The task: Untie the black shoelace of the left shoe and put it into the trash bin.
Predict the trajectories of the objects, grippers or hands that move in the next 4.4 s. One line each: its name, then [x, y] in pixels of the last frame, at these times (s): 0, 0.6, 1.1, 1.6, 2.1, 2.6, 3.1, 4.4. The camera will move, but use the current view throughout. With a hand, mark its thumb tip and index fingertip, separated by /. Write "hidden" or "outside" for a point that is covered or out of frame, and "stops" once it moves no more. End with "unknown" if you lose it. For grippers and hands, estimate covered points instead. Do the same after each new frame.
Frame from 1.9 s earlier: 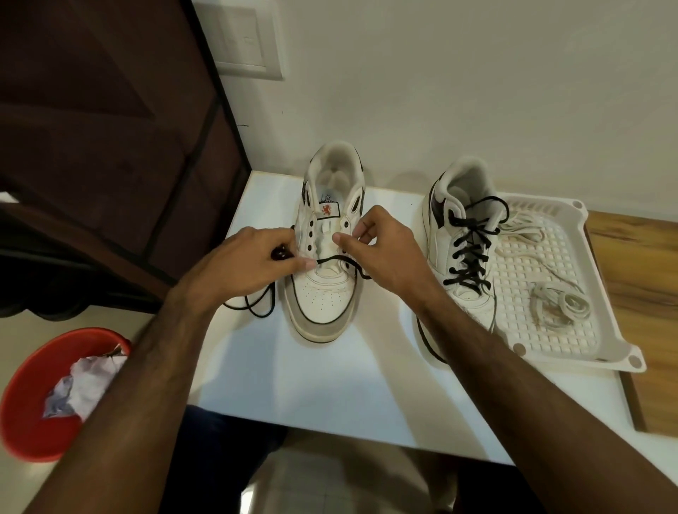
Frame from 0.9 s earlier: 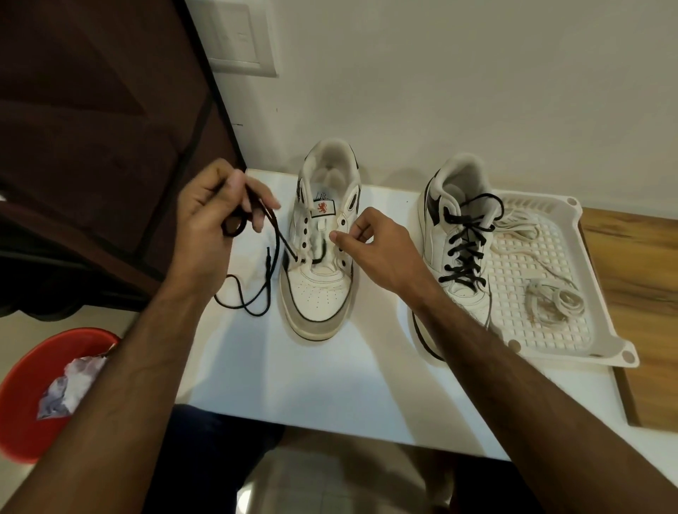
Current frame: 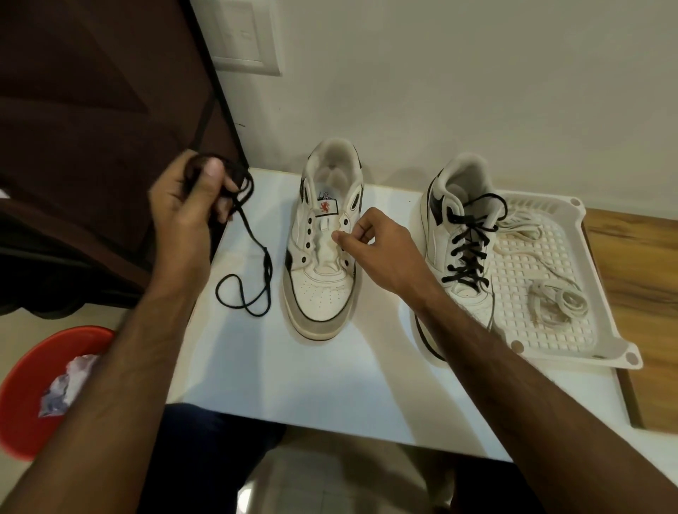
black shoelace: [252, 233] [265, 266] [269, 266] [273, 306] [220, 263] [6, 284] outside [85, 396]
left hand: [222, 163]/[228, 185] [244, 259]/[256, 250] [273, 300]/[254, 242] [273, 304]/[280, 304] [216, 243]/[212, 217] outside outside [6, 401]/[25, 346]
right hand: [334, 229]/[355, 241] [338, 253]/[331, 248] [344, 256]/[332, 252] [314, 279]/[304, 254] [210, 183]/[106, 215] outside outside [54, 397]/[47, 346]

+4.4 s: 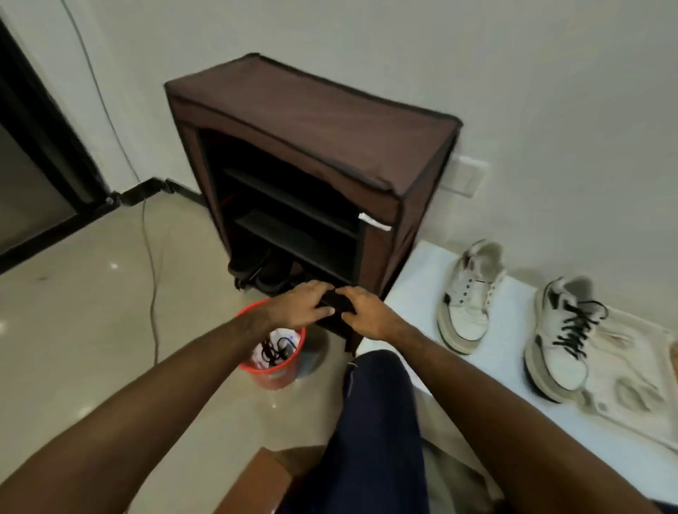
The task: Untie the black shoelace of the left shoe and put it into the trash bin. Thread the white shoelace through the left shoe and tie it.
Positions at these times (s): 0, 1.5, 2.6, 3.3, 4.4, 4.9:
white shoelace: [638, 394] [620, 396] [504, 293] [513, 312] [515, 313] [513, 339]
left hand: [334, 311]/[328, 292] [593, 394]/[607, 380] [480, 281]/[488, 286] [505, 289]/[513, 284] [502, 298]/[507, 291] [495, 304]/[503, 293]
right hand: [349, 318]/[342, 295] [656, 403]/[645, 392] [545, 293]/[541, 293] [531, 313]/[530, 282] [533, 299]/[518, 305] [520, 306]/[517, 289]

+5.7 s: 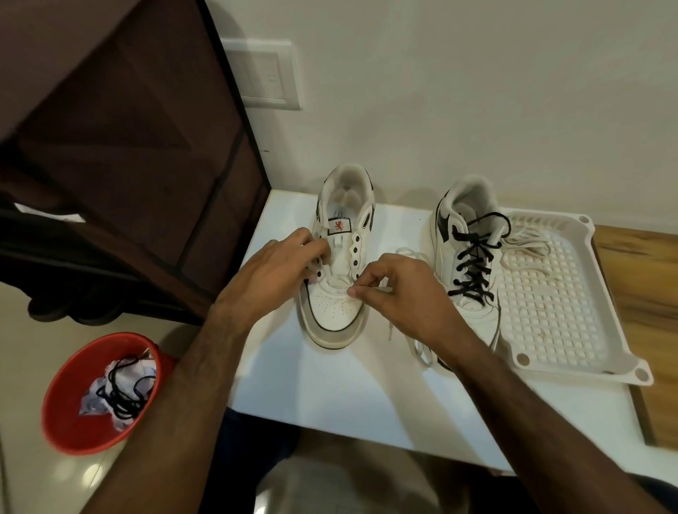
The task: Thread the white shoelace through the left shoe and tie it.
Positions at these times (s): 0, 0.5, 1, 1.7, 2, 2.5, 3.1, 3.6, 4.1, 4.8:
white sneaker: [340, 256] [350, 281] stops
left hand: [307, 273]/[326, 262] [319, 300]/[325, 291] [322, 306]/[324, 293] [328, 315]/[334, 287] [325, 308]/[324, 287] [323, 309]/[328, 299] [328, 308]/[326, 300] [326, 317]/[325, 297] [324, 313]/[320, 301] [316, 315]/[316, 301]
right hand: [348, 287]/[354, 289] [344, 293]/[341, 289] [343, 297]/[338, 296] [340, 297]/[334, 292] [338, 300]/[332, 294] [344, 298]/[334, 299] [343, 303]/[336, 300] [338, 305]/[338, 287] [339, 307]/[345, 291] [342, 308]/[346, 291]

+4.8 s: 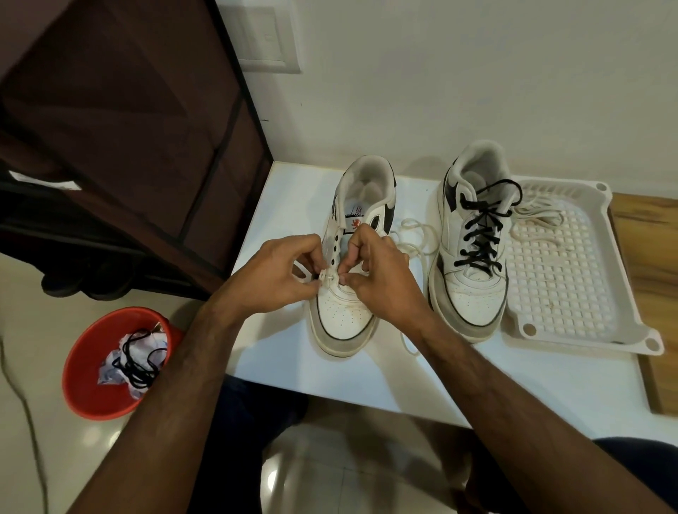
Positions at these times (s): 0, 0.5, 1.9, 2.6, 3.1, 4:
left hand: [320, 286]/[319, 272] [325, 288]/[318, 277] [321, 268]/[319, 266] [325, 279]/[324, 257] [327, 265]/[321, 262] [327, 257]/[306, 266]
right hand: [346, 279]/[350, 262] [353, 278]/[345, 263] [351, 269]/[343, 252] [322, 270]/[323, 268] [327, 265]/[328, 243] [338, 267]/[332, 256]

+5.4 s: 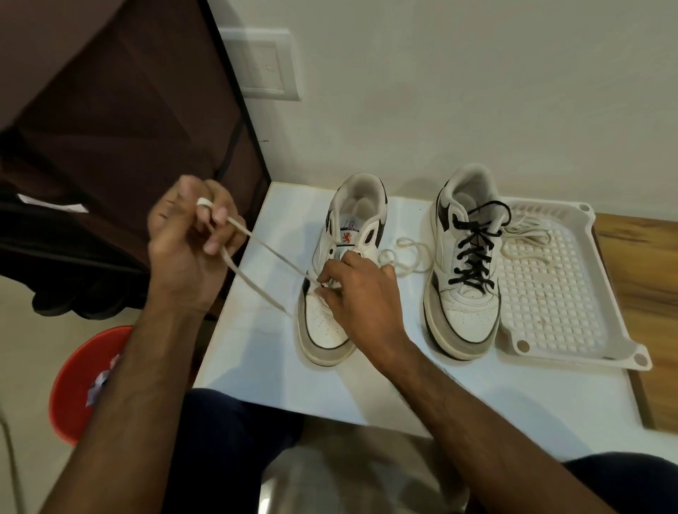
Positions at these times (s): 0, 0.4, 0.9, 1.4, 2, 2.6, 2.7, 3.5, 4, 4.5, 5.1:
white shoelace: [291, 265] [254, 245] [356, 274] [358, 241] [396, 331] [368, 283] [263, 291] [342, 282] [317, 265] [260, 301] [273, 303]
white sneaker: [340, 268] [340, 268] [343, 274] [343, 274] [343, 274] [343, 274] [343, 274] [343, 274] [342, 272] [357, 269] [360, 268]
left hand: [205, 180]/[212, 217] [97, 138]/[123, 166] [298, 227]/[287, 230] [285, 240]/[286, 261] [345, 262]/[357, 273] [354, 265]/[362, 235] [369, 285]/[376, 278] [359, 282]/[370, 265] [328, 268]/[329, 266] [356, 286]/[355, 278] [369, 287]/[372, 283]
right hand: [319, 288]/[324, 278] [326, 286]/[322, 276] [394, 247]/[381, 248] [444, 235]/[426, 229] [384, 261]/[383, 252] [383, 279]/[377, 286] [382, 280]/[367, 282] [362, 274]/[371, 283] [333, 292]/[370, 285] [375, 282]/[388, 274] [380, 289]/[389, 286]

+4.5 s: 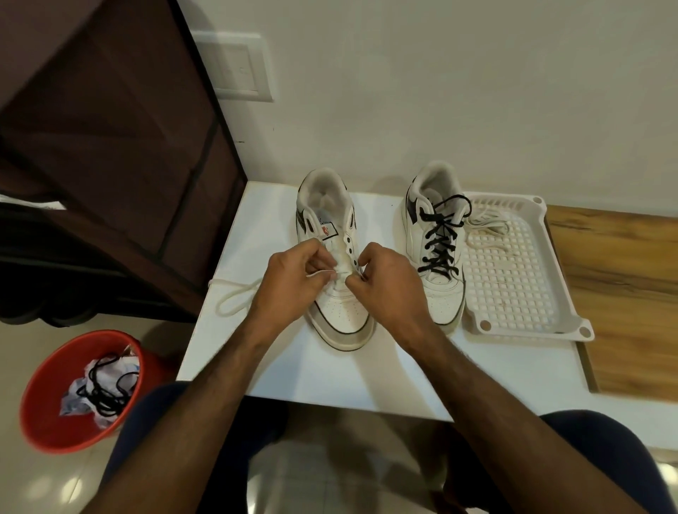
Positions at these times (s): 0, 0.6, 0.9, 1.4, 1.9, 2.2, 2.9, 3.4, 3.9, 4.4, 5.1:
white shoelace: [239, 294] [252, 295] [252, 295] [251, 295] [249, 295] [253, 291] [255, 287] [259, 288] [240, 291] [369, 280] [372, 280]
left hand: [332, 276]/[331, 268] [345, 277]/[347, 273] [349, 277]/[350, 274] [349, 278]/[352, 275] [350, 280]/[347, 270] [349, 281]/[340, 274] [343, 274]/[353, 252] [375, 295]/[363, 264] [355, 310]/[346, 271] [349, 312]/[346, 271] [345, 314]/[347, 271]
right hand: [350, 272]/[362, 264] [355, 277]/[363, 275] [359, 275]/[364, 278] [363, 277]/[365, 276] [366, 278]/[363, 275] [360, 281]/[363, 276] [360, 279]/[362, 277] [415, 244]/[413, 246] [347, 281]/[361, 273] [405, 229]/[415, 246] [402, 237]/[415, 250]

